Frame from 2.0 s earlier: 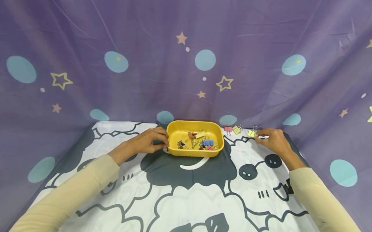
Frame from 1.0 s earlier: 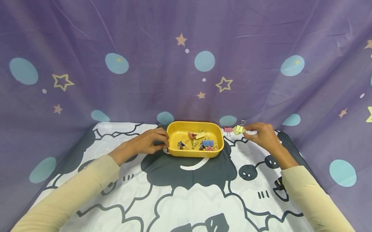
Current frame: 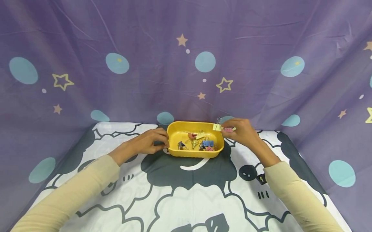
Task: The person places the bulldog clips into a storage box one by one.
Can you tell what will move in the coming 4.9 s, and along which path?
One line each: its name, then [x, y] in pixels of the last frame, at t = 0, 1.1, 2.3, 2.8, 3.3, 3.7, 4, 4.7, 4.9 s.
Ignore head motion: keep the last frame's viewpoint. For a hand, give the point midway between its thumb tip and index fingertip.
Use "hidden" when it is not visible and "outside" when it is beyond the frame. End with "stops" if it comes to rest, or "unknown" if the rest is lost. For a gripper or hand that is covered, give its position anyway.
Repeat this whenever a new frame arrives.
yellow bulldog clip: [217, 127] [195, 136] [197, 145] stops
right hand: [218, 130] [196, 139] [204, 139] [216, 132] [230, 127] [233, 130] [233, 133] stops

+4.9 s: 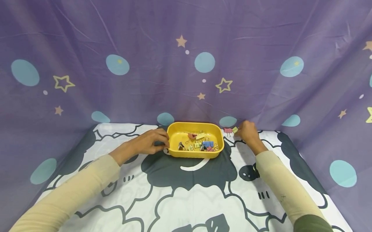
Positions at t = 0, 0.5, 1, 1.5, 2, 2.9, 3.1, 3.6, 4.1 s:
yellow bulldog clip: [235, 130] [236, 131] [239, 132] [236, 130] [231, 125] [214, 125] [212, 125] [210, 139] [210, 139]
right hand: [233, 135] [235, 136] [240, 137] [235, 134] [230, 130] [214, 128] stops

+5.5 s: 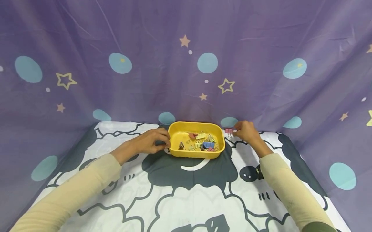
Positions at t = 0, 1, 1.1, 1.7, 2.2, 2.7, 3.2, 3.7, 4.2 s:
pink bulldog clip: [228, 131] [229, 133] [229, 134] [227, 134] [228, 134] [230, 127] [224, 118] [202, 120] [187, 122]
right hand: [229, 131] [228, 135] [228, 136] [226, 137] [226, 136] [229, 129] [224, 122] [202, 123] [186, 124]

